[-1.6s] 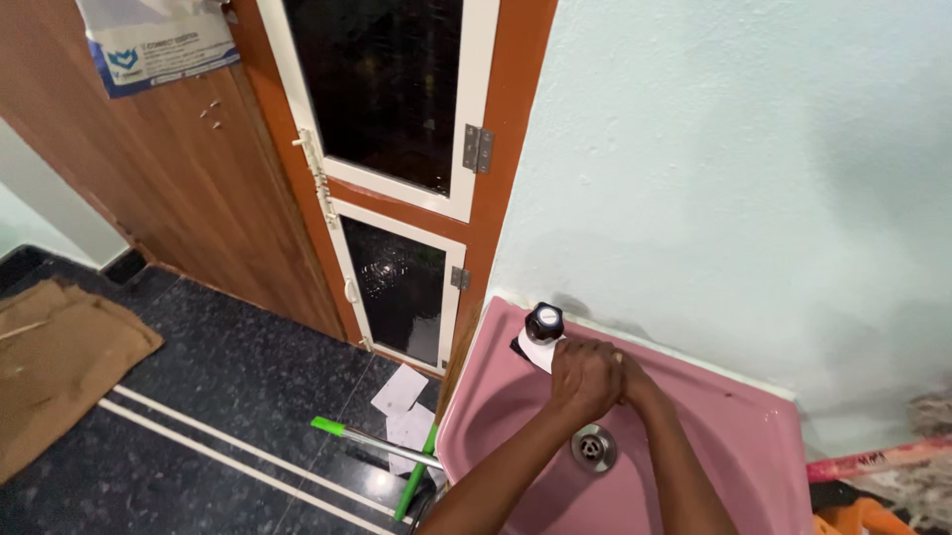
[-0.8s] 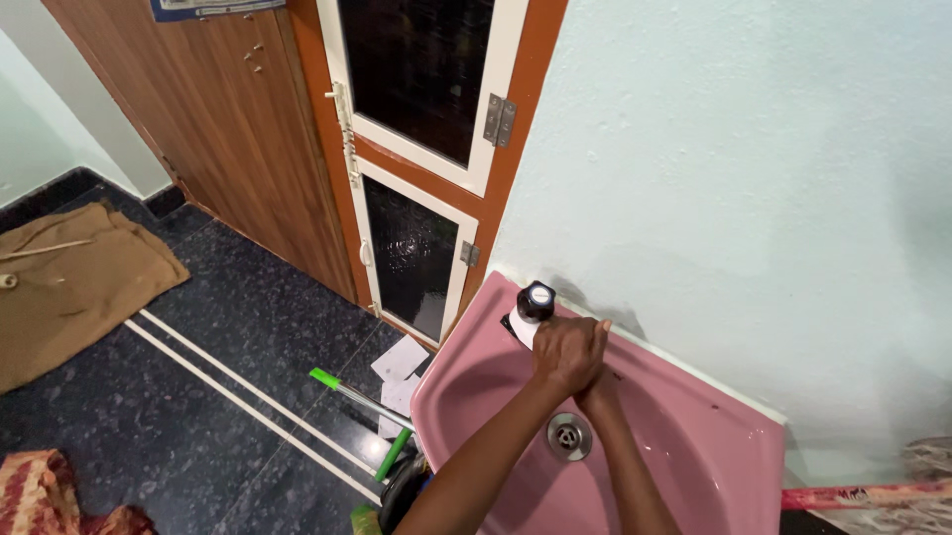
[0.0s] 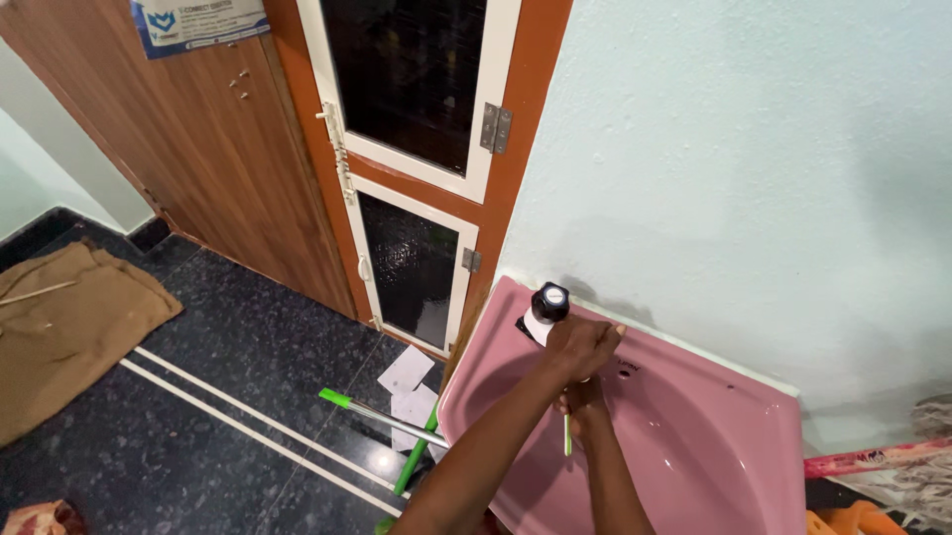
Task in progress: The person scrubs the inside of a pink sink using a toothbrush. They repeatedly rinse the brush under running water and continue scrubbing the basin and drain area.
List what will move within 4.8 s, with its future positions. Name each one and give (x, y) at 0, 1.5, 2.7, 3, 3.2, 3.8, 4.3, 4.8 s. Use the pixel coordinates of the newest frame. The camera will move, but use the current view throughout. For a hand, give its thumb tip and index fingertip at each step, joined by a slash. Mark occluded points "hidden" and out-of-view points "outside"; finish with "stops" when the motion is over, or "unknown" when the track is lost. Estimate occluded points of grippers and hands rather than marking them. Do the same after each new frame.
white and green toothbrush: (567, 413) (549, 395) (532, 454) (546, 476) (560, 480) (601, 493) (591, 484) (597, 498)
left hand: (622, 328)/(602, 346) (620, 332)/(604, 346) (558, 363)/(574, 371) stops
right hand: (564, 367)/(563, 370) (530, 387)/(534, 387) (514, 462)/(519, 459) (524, 473)/(530, 474) (533, 478)/(527, 482) (555, 483)/(568, 496) (547, 474)/(549, 484) (543, 483)/(557, 503)

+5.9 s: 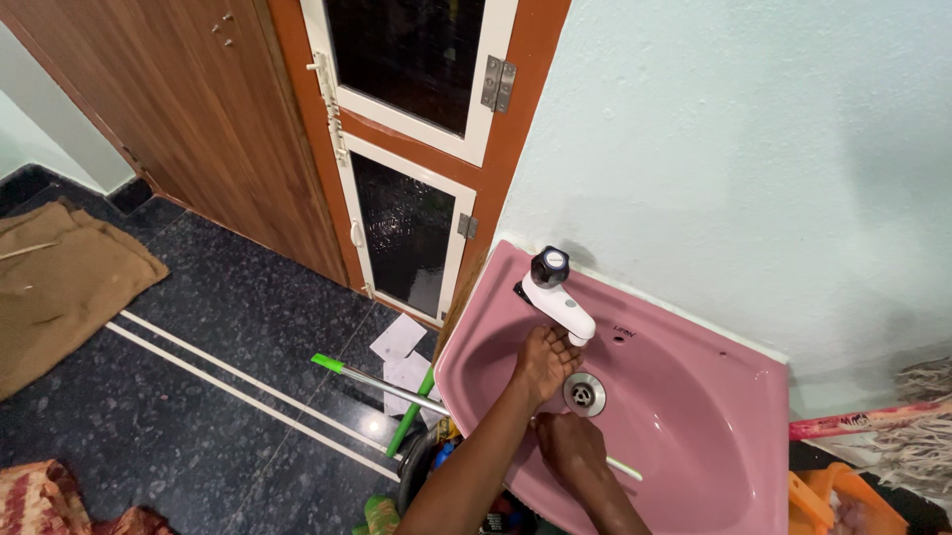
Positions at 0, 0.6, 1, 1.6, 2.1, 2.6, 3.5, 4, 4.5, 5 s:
white and green toothbrush: (583, 447) (552, 436) (548, 429) (574, 436) (536, 417) (536, 400) (516, 403) (530, 415) (546, 429) (566, 452)
left hand: (546, 326)/(567, 330) (548, 325)/(570, 327) (547, 324)/(569, 326) (529, 326)/(554, 330) (515, 321)/(532, 327) (505, 294)/(518, 300) (487, 291)/(500, 291) (490, 306)/(503, 300) (508, 344)/(514, 326) (519, 354)/(517, 327)
right hand: (539, 426)/(543, 434) (525, 435)/(533, 436) (523, 430)/(529, 432) (539, 418)/(531, 398) (519, 405)/(510, 371) (505, 378)/(504, 373) (488, 391)/(475, 373) (500, 409)/(492, 392) (520, 428)/(507, 412) (541, 450)/(526, 437)

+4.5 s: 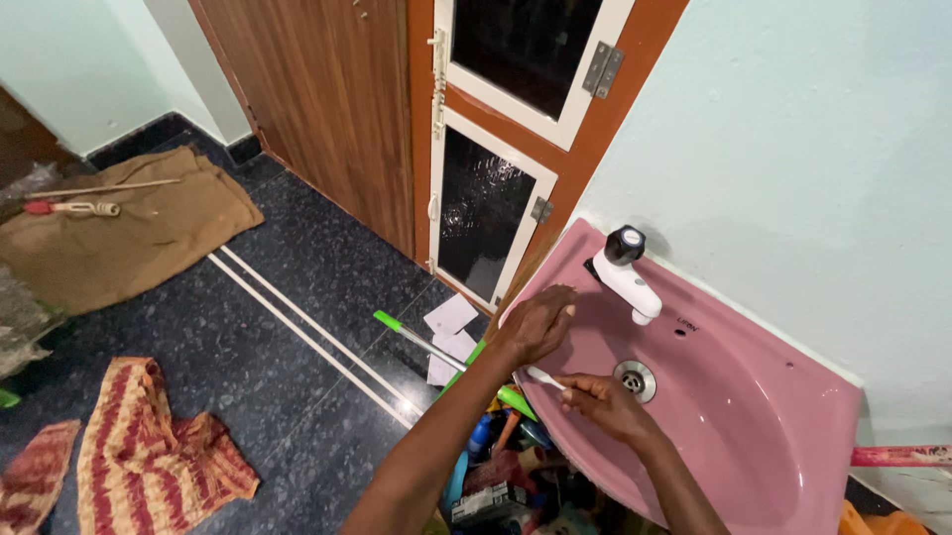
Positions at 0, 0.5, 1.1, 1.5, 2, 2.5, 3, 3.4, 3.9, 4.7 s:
white and green toothbrush: (589, 401) (606, 427) (597, 438) (621, 471) (609, 483) (635, 508) outside outside outside outside
left hand: (567, 309)/(574, 295) (575, 324)/(576, 301) (572, 331)/(570, 309) (571, 334)/(570, 316) (569, 335)/(568, 318) (572, 343)/(569, 321) (600, 423)/(578, 424) (598, 429)/(577, 424) (674, 477)/(655, 486) (666, 499)/(646, 493)
right hand: (564, 395)/(553, 380) (582, 419)/(568, 407) (570, 424)/(555, 411) (597, 468)/(585, 438) (589, 472)/(575, 443) (603, 482)/(591, 454) (645, 513)/(629, 484) (642, 512)/(627, 481) outside/(665, 510) outside/(694, 527)

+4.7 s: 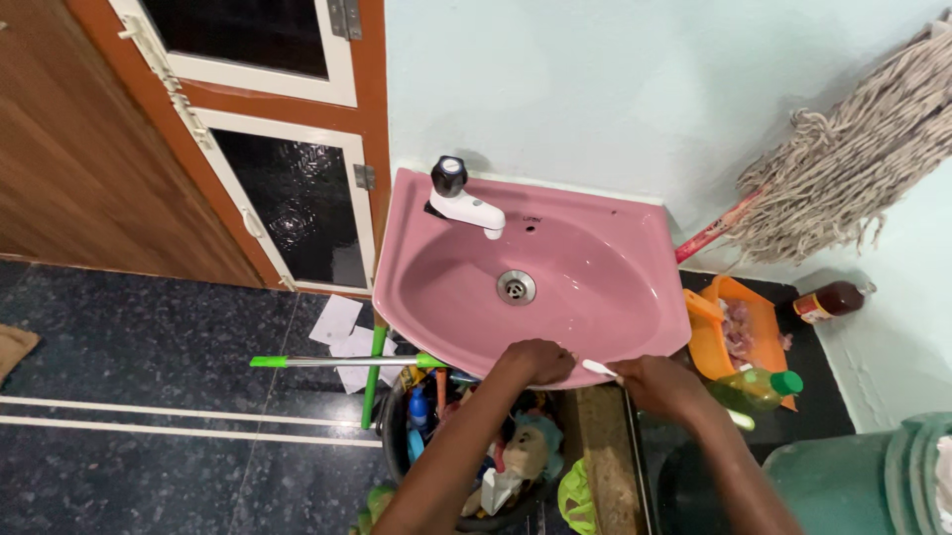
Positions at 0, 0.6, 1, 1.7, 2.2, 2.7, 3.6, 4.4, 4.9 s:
white and green toothbrush: (665, 394) (747, 371) (756, 359) (660, 351) (658, 340) (655, 323) (620, 334) (593, 330) (596, 317)
left hand: (577, 358)/(562, 363) (590, 354)/(577, 354) (582, 358)/(568, 350) (575, 359)/(566, 348) (572, 360)/(566, 343) (567, 355)/(556, 332) (565, 352)/(549, 320) (557, 346)/(533, 310) (555, 347)/(530, 312)
right hand: (623, 377)/(603, 366) (695, 359)/(682, 361) (704, 357)/(690, 347) (635, 354)/(598, 349) (620, 339)/(600, 332) (612, 315)/(610, 312) (593, 322)/(571, 305) (566, 324)/(547, 307) (574, 310)/(553, 288)

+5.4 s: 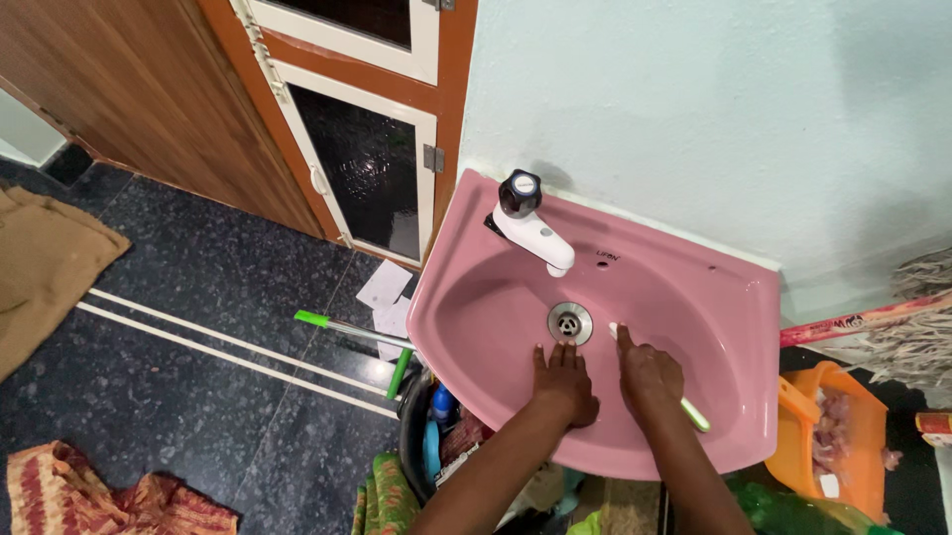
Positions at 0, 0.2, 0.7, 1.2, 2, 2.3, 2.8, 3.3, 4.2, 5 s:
white and green toothbrush: (659, 377) (634, 377) (639, 378) (612, 387) (578, 363) (563, 343) (561, 349) (578, 329) (548, 335) (554, 347)
left hand: (595, 400)/(578, 353) (594, 398)/(579, 350) (581, 392)/(563, 342) (528, 350)/(520, 318) (530, 356)/(529, 336) (517, 326)/(518, 323) (520, 321)/(522, 301) (514, 332)/(519, 296) (489, 316)/(493, 283) (491, 320)/(499, 287)
right hand: (637, 364)/(623, 324) (617, 372)/(590, 334) (616, 362)/(600, 329) (577, 371)/(562, 354) (538, 351)/(530, 347) (566, 345)/(561, 342) (558, 349)/(548, 342) (580, 333)/(576, 331) (545, 332)/(540, 331) (549, 347)/(544, 347)

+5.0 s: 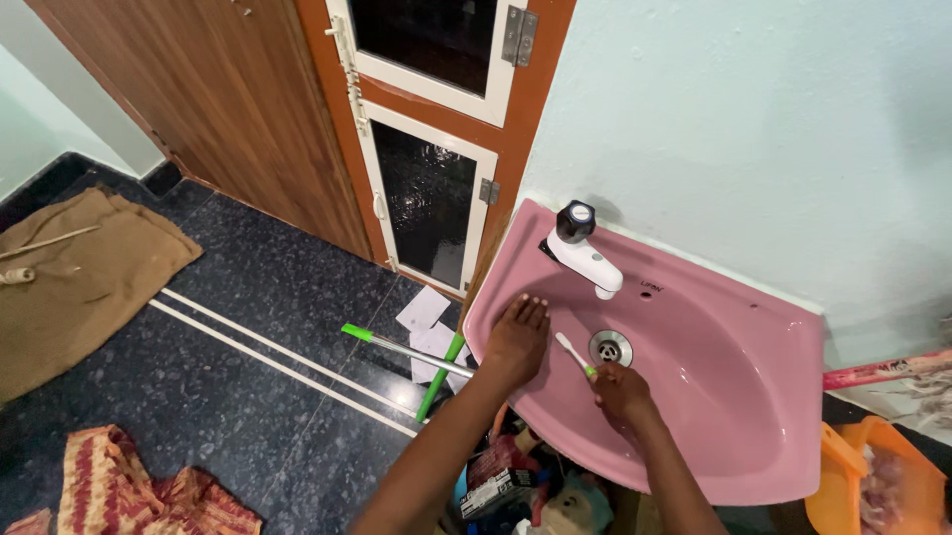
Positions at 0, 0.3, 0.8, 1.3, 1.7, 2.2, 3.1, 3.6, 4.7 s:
white and green toothbrush: (593, 374) (616, 375) (593, 385) (621, 360) (610, 360) (587, 368) (613, 386) (615, 374) (636, 372)
left hand: (535, 342)/(544, 311) (533, 343)/(536, 317) (535, 350)/(536, 322) (540, 353)/(544, 325) (547, 361)/(547, 324) (549, 361)/(555, 323) (563, 369)/(573, 337) (567, 377)/(572, 338) (570, 373)/(580, 335)
right hand: (588, 374)/(584, 374) (618, 378)/(618, 387) (600, 387)/(595, 392) (621, 360)/(617, 365) (612, 358)/(612, 364) (585, 364)/(582, 380) (607, 381)/(615, 398) (617, 370)/(621, 386) (640, 371)/(641, 386)

